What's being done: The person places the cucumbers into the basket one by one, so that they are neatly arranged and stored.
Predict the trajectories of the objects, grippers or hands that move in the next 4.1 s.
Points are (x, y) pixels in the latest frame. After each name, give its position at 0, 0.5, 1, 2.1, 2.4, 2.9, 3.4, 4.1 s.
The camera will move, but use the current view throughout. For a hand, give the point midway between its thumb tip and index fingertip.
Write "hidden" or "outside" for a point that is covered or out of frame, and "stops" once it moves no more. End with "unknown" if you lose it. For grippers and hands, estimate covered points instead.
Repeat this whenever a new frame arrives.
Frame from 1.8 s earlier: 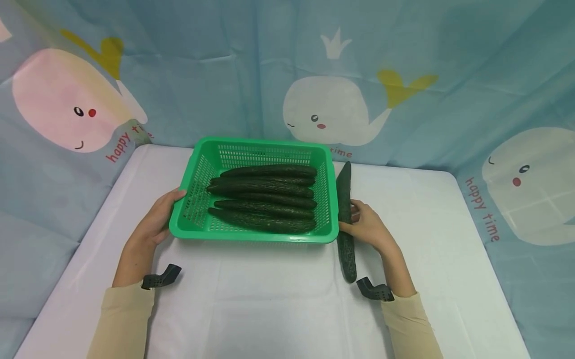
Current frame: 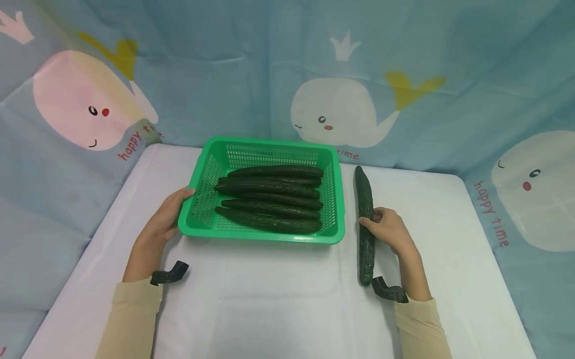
long dark green cucumber: (366, 224) (374, 216) (387, 201) (342, 163) (322, 158) (292, 161) (279, 172) (275, 183)
right hand: (363, 215) (373, 209) (385, 198) (341, 167) (319, 162) (285, 160) (269, 170) (278, 170)

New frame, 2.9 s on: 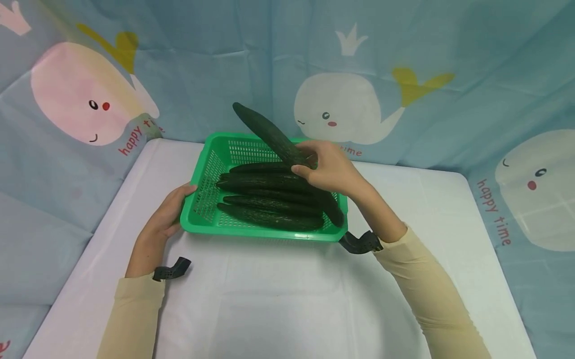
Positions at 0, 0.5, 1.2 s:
long dark green cucumber: (296, 159) (281, 170) (278, 181)
right hand: (288, 158) (272, 167) (280, 167)

